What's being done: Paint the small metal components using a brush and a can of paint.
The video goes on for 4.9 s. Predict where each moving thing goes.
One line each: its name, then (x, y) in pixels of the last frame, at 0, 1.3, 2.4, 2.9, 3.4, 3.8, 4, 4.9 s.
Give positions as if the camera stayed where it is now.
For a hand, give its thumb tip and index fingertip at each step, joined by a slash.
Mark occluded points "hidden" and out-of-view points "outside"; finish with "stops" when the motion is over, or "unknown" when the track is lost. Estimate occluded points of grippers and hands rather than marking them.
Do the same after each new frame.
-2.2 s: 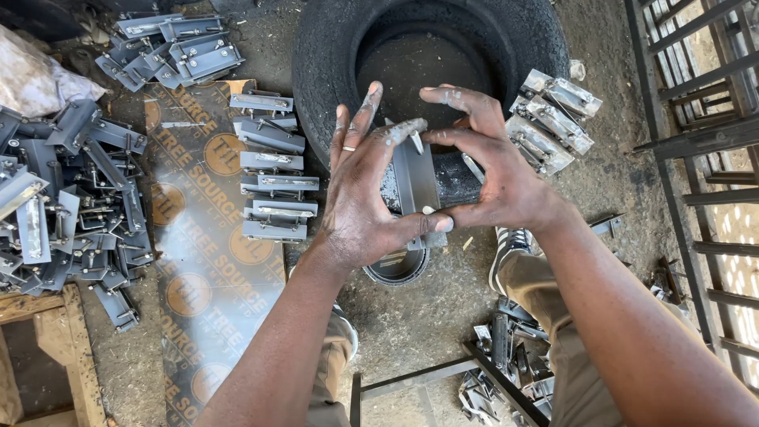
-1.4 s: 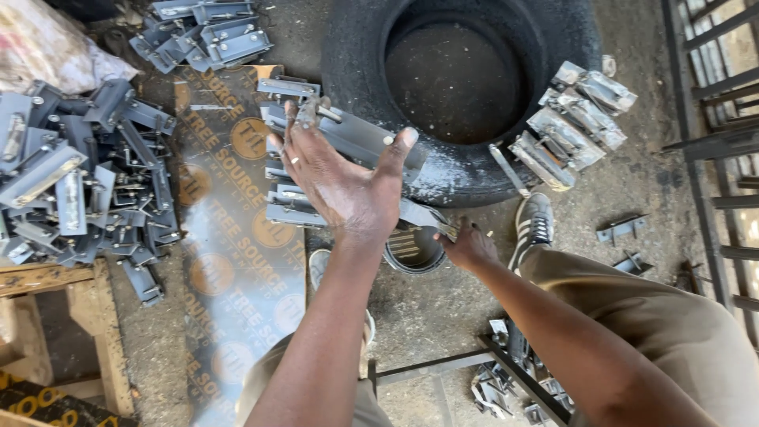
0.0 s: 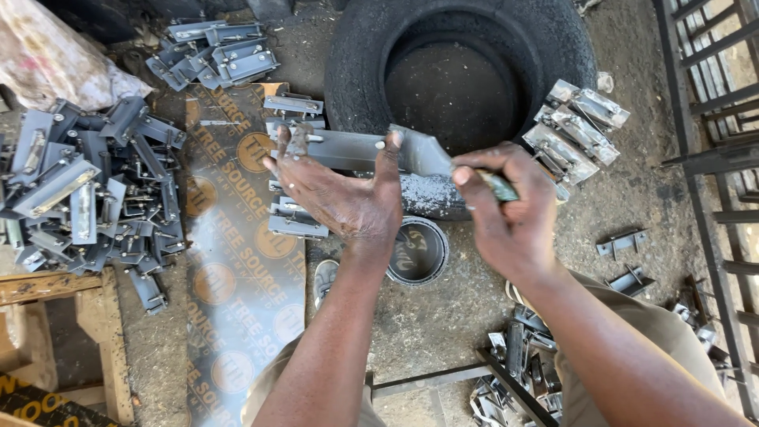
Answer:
green-handled paintbrush: (448, 166) (509, 138) (510, 129) (503, 135) (465, 181) (476, 169) (501, 133) (492, 140)
metal angle bracket: (344, 151) (362, 154) (378, 170) (380, 170) (369, 159) (365, 159) (376, 170) (380, 173)
left hand: (392, 142)/(279, 157) (343, 137)/(318, 145) (360, 139)/(354, 141) (363, 140)/(356, 138) (356, 138)/(352, 140) (353, 136)/(350, 139) (359, 139)/(352, 137) (364, 141)/(362, 145)
right hand: (461, 176)/(463, 168) (549, 115)/(541, 118) (567, 105)/(559, 127) (550, 120)/(550, 134) (498, 166)/(509, 182) (521, 135)/(526, 161) (548, 115)/(549, 140) (517, 153)/(546, 151)

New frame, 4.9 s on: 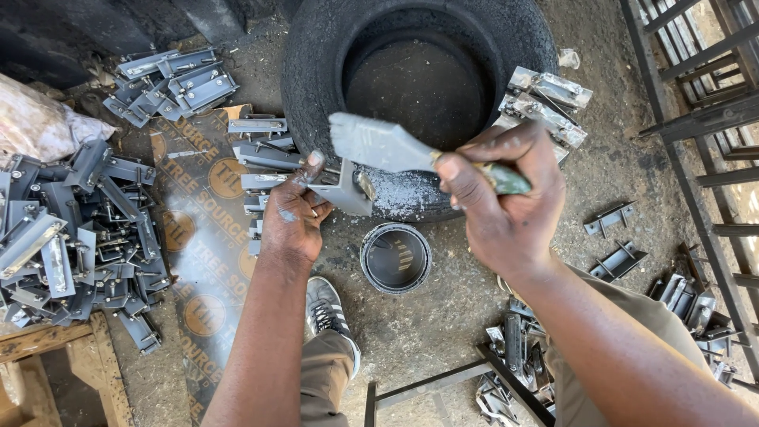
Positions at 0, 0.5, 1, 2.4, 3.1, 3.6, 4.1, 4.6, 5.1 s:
green-handled paintbrush: (425, 158) (436, 174) (404, 180) (384, 178) (355, 220) (384, 245) (339, 257) stops
metal angle bracket: (342, 190) (339, 188) (328, 183) (315, 174) (296, 170) (308, 172) (335, 180) (334, 187) (339, 200)
metal strip with two bolts: (446, 183) (446, 183) (446, 183) (446, 183) (446, 183) (446, 183) (448, 181) (300, 234) (168, 318)
left hand: (320, 161)/(320, 164) (315, 159)/(310, 170) (307, 157)/(311, 171) (285, 160)/(291, 167) (316, 160)/(243, 154) (334, 166)/(244, 159) (336, 165)/(277, 166) (323, 174)/(286, 173) (319, 180)/(315, 177)
right hand: (451, 168)/(481, 162) (462, 162)/(490, 172) (429, 184)/(456, 182) (421, 193)/(432, 187) (421, 211)/(422, 205) (427, 246)/(435, 246) (484, 189)/(491, 183) (421, 210)/(415, 206) (425, 239)/(422, 233)

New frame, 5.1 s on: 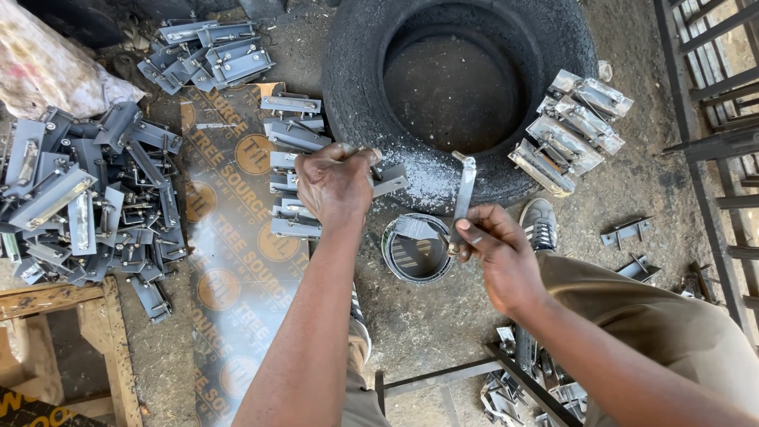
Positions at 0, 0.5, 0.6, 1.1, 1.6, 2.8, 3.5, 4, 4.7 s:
metal angle bracket: (382, 181) (377, 172) (378, 170) (364, 169) (364, 169) (385, 165) (409, 163) (435, 157) (314, 203)
metal strip with two bolts: (463, 199) (432, 206) (427, 206) (415, 201) (415, 195) (409, 179) (409, 166) (427, 160) (307, 204)
left hand: (364, 160)/(360, 156) (346, 186)/(343, 149) (341, 191)/(345, 148) (344, 179)/(342, 145) (355, 176)/(344, 145) (380, 147)/(356, 139) (394, 140)/(377, 166) (398, 145)/(362, 176) (472, 162)/(461, 146)
right hand: (464, 227)/(462, 222) (417, 230)/(416, 227) (411, 227)/(410, 224) (399, 224)/(401, 221) (398, 217)/(397, 216) (397, 201)/(394, 203) (401, 201)/(417, 182) (420, 205)/(431, 195) (325, 219)/(330, 188)

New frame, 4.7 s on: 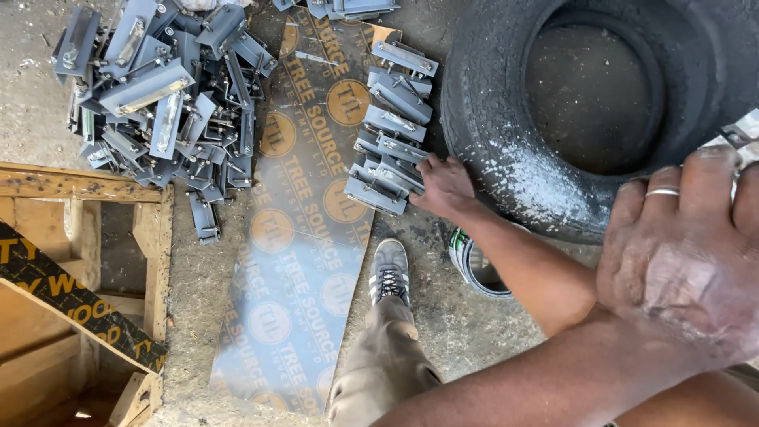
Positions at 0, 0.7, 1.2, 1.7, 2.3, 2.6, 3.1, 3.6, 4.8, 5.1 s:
metal angle bracket: outside outside outside outside outside outside (726, 185) (711, 192) outside (682, 208)
metal strip with two bolts: outside outside hidden hidden outside (756, 194) (695, 220) (649, 200) hidden hidden
metal strip with two bolts: hidden hidden hidden hidden outside outside (737, 199) outside outside (738, 213)
left hand: (752, 210)/(743, 183) outside/(718, 208) outside/(745, 238) (751, 263)/(709, 238) (745, 253)/(721, 248) outside/(750, 234) (738, 259)/(716, 252) (675, 201)/(665, 200) outside/(728, 189) (718, 216)/(694, 222)
right hand: (408, 194)/(423, 162) (535, 247)/(538, 222) outside outside outside outside outside/(723, 211) outside/(754, 189) outside (757, 179)/(731, 196)

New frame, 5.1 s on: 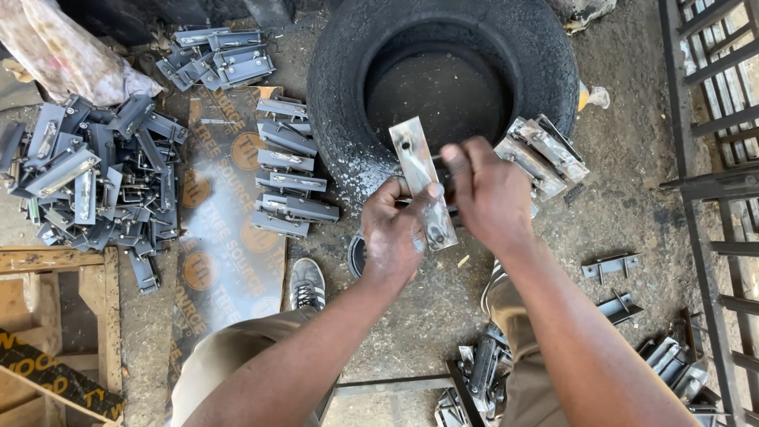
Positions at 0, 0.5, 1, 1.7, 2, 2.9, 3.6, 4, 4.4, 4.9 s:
green-handled paintbrush: (368, 234) (368, 234) (368, 234) (368, 234) (368, 234) (389, 240) (381, 255) (385, 255) (387, 255) (412, 209)
metal angle bracket: (422, 183) (339, 150) (360, 136) (423, 159) (438, 182) (343, 194) (331, 173) (330, 171) (333, 171) (348, 170)
metal strip with two bolts: (453, 178) (485, 166) (467, 178) (452, 185) stops
left hand: (433, 183)/(426, 191) (340, 158)/(345, 165) (367, 162)/(364, 177) (338, 159)/(344, 142) (360, 156)/(367, 176) (336, 202)/(340, 219) (321, 181)/(331, 190) (321, 181)/(332, 190) (324, 181)/(333, 192) (323, 187)/(333, 190)
right hand: (448, 151)/(457, 166) (488, 163)/(505, 167) (458, 174)/(482, 171) (457, 156)/(451, 142) (473, 153)/(463, 145) (408, 251)/(427, 238) (399, 259)/(401, 253) (387, 260)/(395, 252) (389, 259)/(395, 252) (469, 193)/(468, 201)

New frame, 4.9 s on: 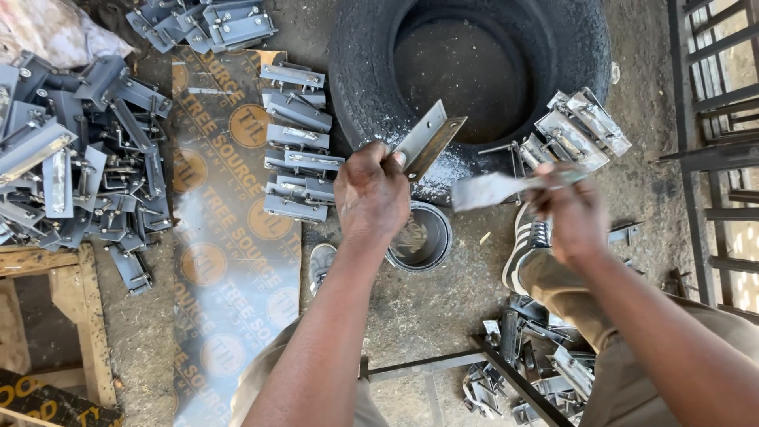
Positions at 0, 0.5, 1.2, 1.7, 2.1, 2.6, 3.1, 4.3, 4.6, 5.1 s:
green-handled paintbrush: (516, 186) (514, 144) (522, 131) (549, 128) (538, 141) (483, 185) (516, 155) (450, 179) (433, 218) (444, 173)
metal angle bracket: (425, 145) (447, 154) (440, 144) (441, 139) (443, 140) (453, 150) (455, 151) (418, 174) (407, 176) (407, 175)
left hand: (398, 164)/(404, 167) (409, 161)/(412, 167) (401, 153)/(405, 155) (394, 148)/(399, 152) (400, 149)/(404, 153) (412, 155)/(409, 167) (416, 157)/(417, 159) (400, 203)/(397, 216) (389, 207)/(390, 214) (393, 202)/(387, 215)
right hand: (546, 168)/(542, 177) (547, 138)/(537, 140) (538, 148)/(538, 144) (555, 141)/(558, 144) (537, 152)/(539, 159) (495, 188)/(496, 193) (529, 146)/(527, 161) (458, 179)/(456, 178) (440, 211)/(433, 215) (451, 172)/(446, 175)

